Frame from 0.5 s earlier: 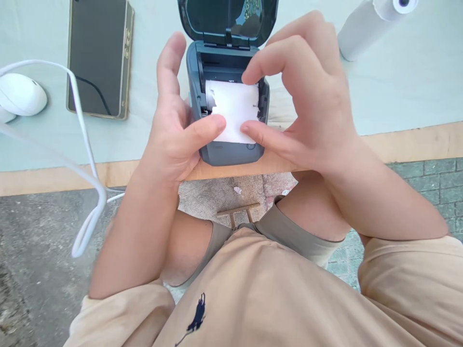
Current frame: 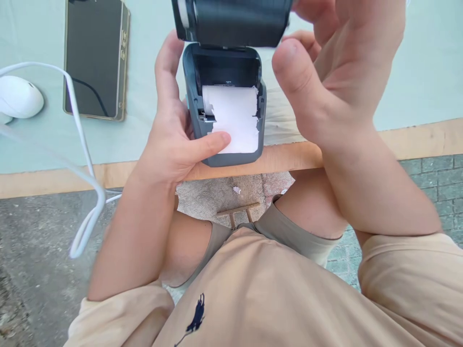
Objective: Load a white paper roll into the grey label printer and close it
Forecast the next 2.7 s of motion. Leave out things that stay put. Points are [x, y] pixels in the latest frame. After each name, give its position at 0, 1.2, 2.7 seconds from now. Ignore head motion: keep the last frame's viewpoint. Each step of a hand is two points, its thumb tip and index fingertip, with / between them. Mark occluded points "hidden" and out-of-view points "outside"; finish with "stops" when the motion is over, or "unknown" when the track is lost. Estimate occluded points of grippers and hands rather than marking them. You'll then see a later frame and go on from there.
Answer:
grey label printer: [226, 87] [225, 100] [231, 92]
small white paper roll with torn end: [231, 114] [232, 146] [230, 138]
left hand: [222, 151]/[195, 33] [208, 115]/[209, 54] unknown
right hand: [277, 53]/outside [249, 118]/[231, 35] [261, 104]/outside

